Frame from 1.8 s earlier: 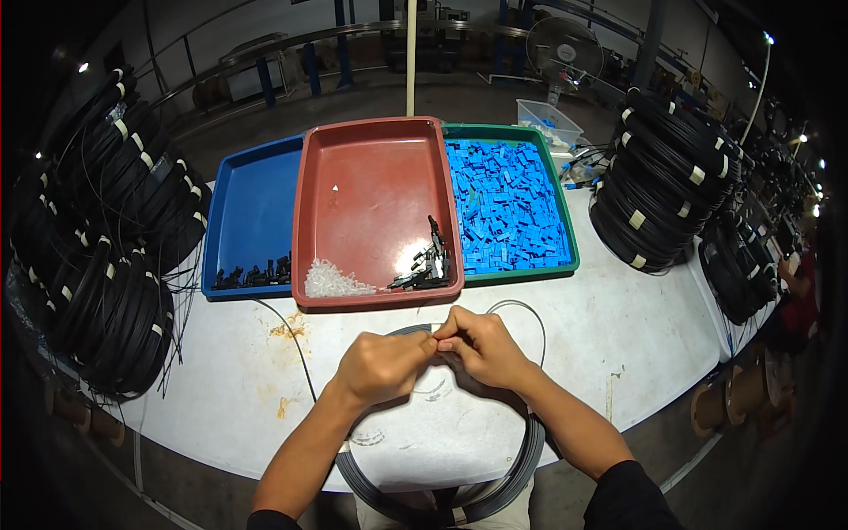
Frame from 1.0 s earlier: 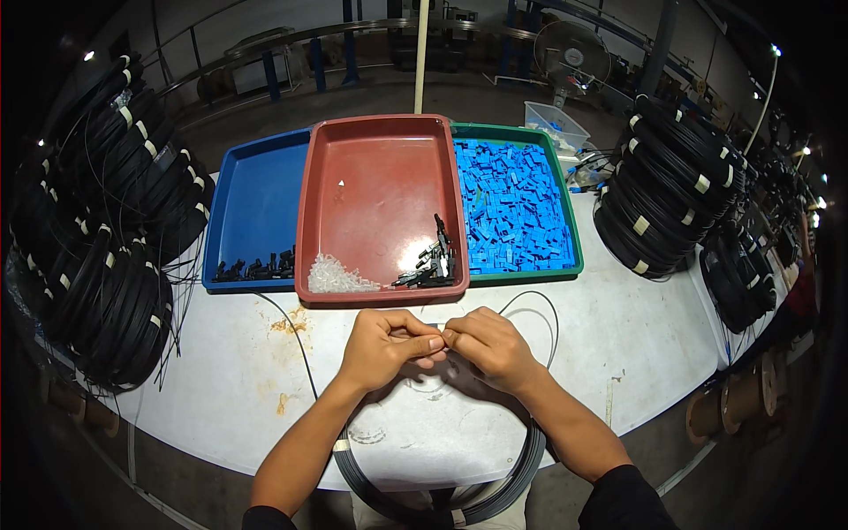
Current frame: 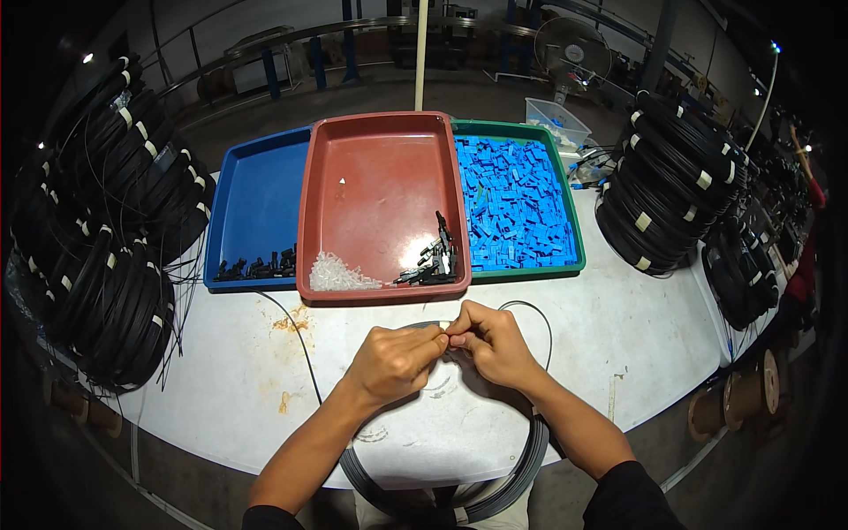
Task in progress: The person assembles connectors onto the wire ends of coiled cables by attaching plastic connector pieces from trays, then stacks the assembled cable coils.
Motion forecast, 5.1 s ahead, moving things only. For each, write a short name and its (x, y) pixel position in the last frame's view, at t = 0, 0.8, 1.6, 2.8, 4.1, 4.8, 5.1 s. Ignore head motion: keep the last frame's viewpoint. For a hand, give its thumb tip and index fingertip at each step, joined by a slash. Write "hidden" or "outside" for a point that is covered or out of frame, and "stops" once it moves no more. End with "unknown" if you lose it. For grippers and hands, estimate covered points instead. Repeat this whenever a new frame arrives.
black connector body: (448, 338) (444, 335) (441, 332) (438, 323) (429, 328) (437, 318) (438, 318)
left hand: (432, 348)/(441, 340) (434, 339)/(439, 335) (436, 341)/(436, 333) (430, 330)/(428, 302) (410, 324)/(417, 324) (292, 250)/(283, 248) (314, 251)/(326, 237)
right hand: (454, 338)/(457, 334) (457, 334)/(455, 331) (456, 343)/(451, 329) (451, 331)/(452, 317) (455, 352)/(431, 327) (451, 327)/(443, 312) (449, 327)/(448, 311)

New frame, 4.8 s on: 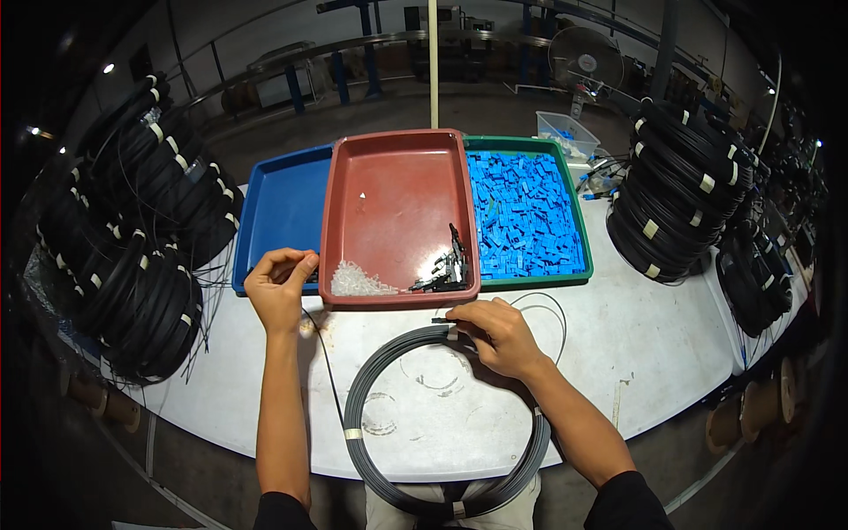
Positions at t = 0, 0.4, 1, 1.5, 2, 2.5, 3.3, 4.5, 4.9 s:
black connector body: (448, 321) (449, 321) (453, 325) (456, 327) (453, 316) (460, 313) (456, 316) (452, 337) (452, 338)
small clear plastic cap: hidden hidden hidden (364, 264) (412, 271) (438, 310) (439, 315) (438, 339) (438, 341)
left hand: (315, 257)/(307, 255) (336, 259)/(347, 246) (350, 266)/(355, 266) (361, 261)/(365, 255) (410, 278)/(408, 269) (432, 317)/(430, 305) (434, 321)/(433, 308) (425, 342)/(440, 332) (427, 340)/(440, 335)
right hand: (461, 330)/(453, 316) (459, 330)/(459, 315) (462, 332)/(464, 323) (463, 333)/(464, 322) (463, 324)/(464, 314) (469, 320)/(469, 307) (469, 323)/(470, 313) (464, 337)/(462, 329) (465, 337)/(462, 330)

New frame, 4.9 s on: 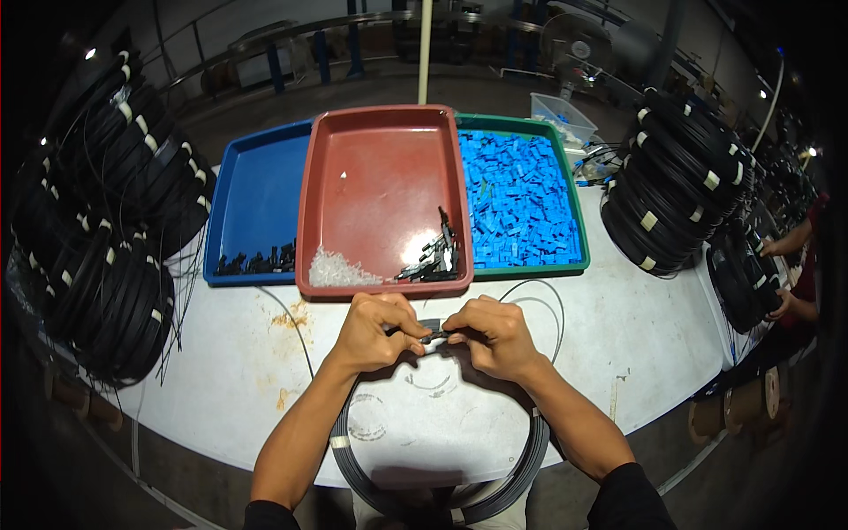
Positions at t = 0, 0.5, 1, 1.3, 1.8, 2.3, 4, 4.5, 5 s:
coiled black cable: (440, 421) (475, 409) (490, 406) (487, 408) (481, 410) (478, 411) (437, 424) (442, 424) (440, 417)
black connector body: (439, 335) (412, 338) (413, 340) (412, 339) (413, 342) (410, 342) (442, 314) (437, 316) (458, 304)
left hand: (411, 337)/(426, 332) (393, 335)/(396, 341) (394, 338)/(397, 340) (394, 336)/(394, 340) (394, 336)/(396, 341) (390, 338)/(393, 340) (417, 322)/(415, 303) (423, 319)/(421, 309) (412, 286)/(419, 279)
right hand: (453, 334)/(450, 328) (430, 342)/(430, 332) (430, 341)/(430, 332) (430, 341)/(426, 332) (432, 341)/(428, 333) (430, 341)/(427, 333) (457, 320)/(458, 308) (456, 329)/(447, 314) (470, 313)/(464, 300)

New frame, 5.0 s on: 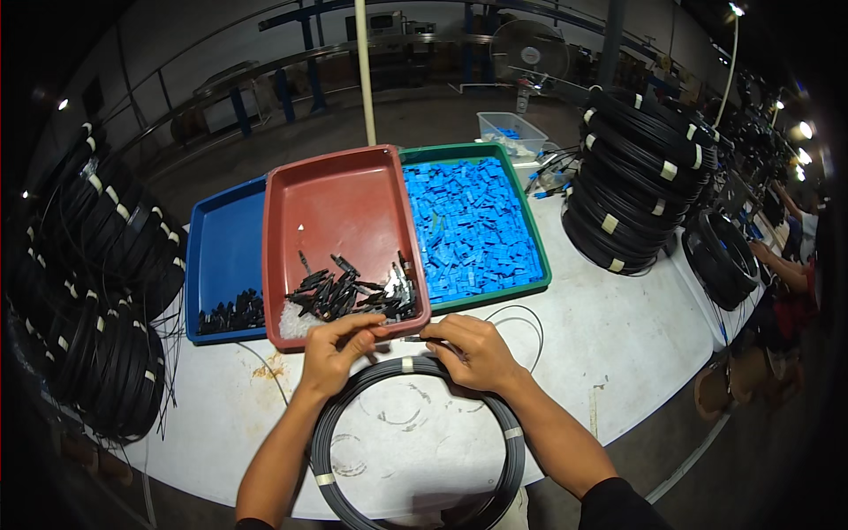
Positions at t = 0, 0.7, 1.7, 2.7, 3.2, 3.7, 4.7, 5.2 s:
black connector body: (421, 339) (476, 290) (424, 328) (404, 354) (404, 357) (408, 348) stops
blue connector housing: hidden hidden (400, 262) hidden hidden hidden (365, 343) (380, 352)
left hand: (375, 328)/(382, 319) (429, 249)/(438, 234) (394, 249)/(392, 258) (391, 355)/(394, 345) (394, 357)/(398, 345) (388, 350)/(390, 340) (371, 354)/(357, 336) (394, 362)/(374, 347)
right hand: (435, 346)/(426, 336) (484, 296)/(484, 290) (439, 337)/(434, 324) (418, 371)/(404, 350) (417, 375)/(403, 353) (420, 358)/(416, 328) (432, 344)/(431, 336) (435, 342)/(433, 336)

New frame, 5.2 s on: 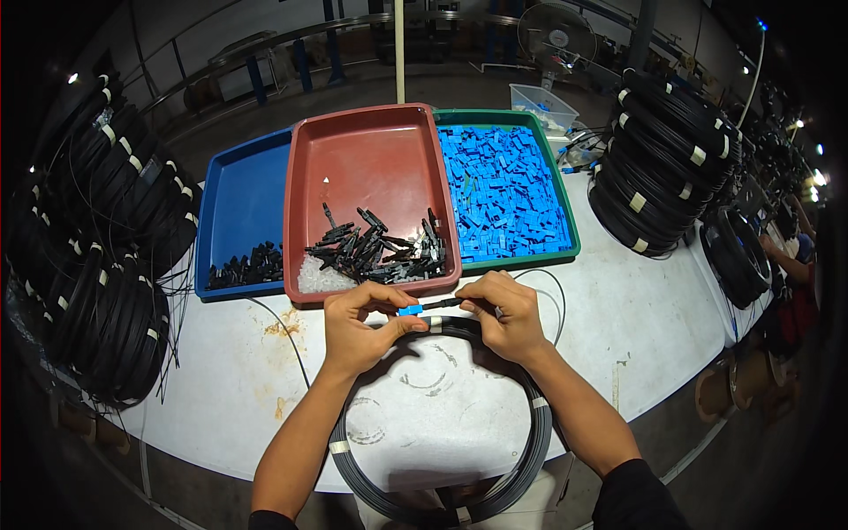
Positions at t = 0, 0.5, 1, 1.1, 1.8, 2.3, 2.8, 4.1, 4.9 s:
coiled black cable: (440, 421) (441, 418) (439, 416) (438, 416) (439, 421) (443, 421) (496, 404) (521, 337) (491, 406)
black connector body: (443, 303) (444, 311) (447, 315) (448, 316) (444, 325) (439, 318) hidden hidden hidden
blue connector housing: (409, 310) (422, 317) (423, 321) (426, 321) (423, 329) (418, 323) hidden hidden hidden
left hand: (423, 322)/(403, 304) (434, 323)/(427, 308) (433, 326)/(430, 314) (435, 327)/(431, 317) (437, 333)/(429, 332) (432, 329)/(420, 320) (414, 329)/(414, 320) (414, 329)/(411, 317) (408, 330)/(402, 322)
right hand: (466, 303)/(465, 296) (458, 314)/(461, 306) (458, 315)/(459, 306) (460, 315)/(460, 309) (460, 319)/(456, 317) (456, 322)/(450, 310) (426, 327)/(433, 319) (427, 332)/(434, 323) (431, 333)/(432, 321)

